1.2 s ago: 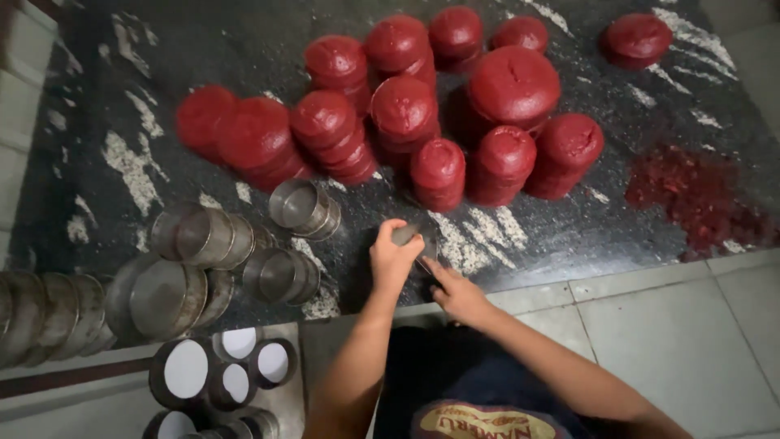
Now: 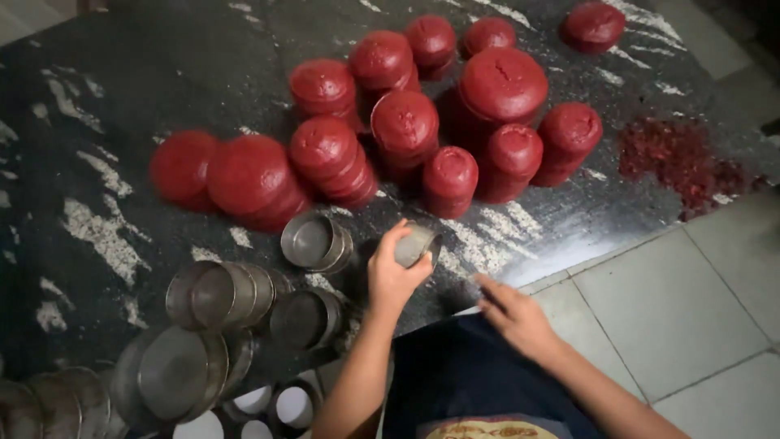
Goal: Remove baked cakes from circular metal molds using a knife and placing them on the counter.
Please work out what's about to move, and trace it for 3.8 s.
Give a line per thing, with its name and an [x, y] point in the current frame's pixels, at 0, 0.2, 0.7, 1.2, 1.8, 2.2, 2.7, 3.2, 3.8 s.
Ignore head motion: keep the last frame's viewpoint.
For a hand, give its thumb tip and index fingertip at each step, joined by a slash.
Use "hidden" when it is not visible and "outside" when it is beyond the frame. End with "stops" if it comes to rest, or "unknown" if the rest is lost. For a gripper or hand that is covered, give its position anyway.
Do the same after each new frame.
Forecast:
black-handled knife: [478, 285] [482, 285] [493, 277] [443, 265] [438, 270] [443, 283] [445, 277] [455, 276] [465, 274]
left hand: [429, 254]/[408, 227] [432, 250]/[409, 222] [396, 259]/[380, 237] [408, 262]/[394, 237] [409, 263]/[393, 231] [412, 259]/[398, 228] [418, 265]/[401, 231] [417, 268]/[398, 233] [422, 271]/[400, 239]
right hand: [483, 305]/[478, 275] [480, 306]/[481, 284] [492, 305]/[500, 277] [441, 266]/[433, 261] [445, 300]/[423, 260] [447, 301]/[419, 254] [451, 303]/[425, 258] [452, 295]/[436, 254] [458, 276]/[445, 243]

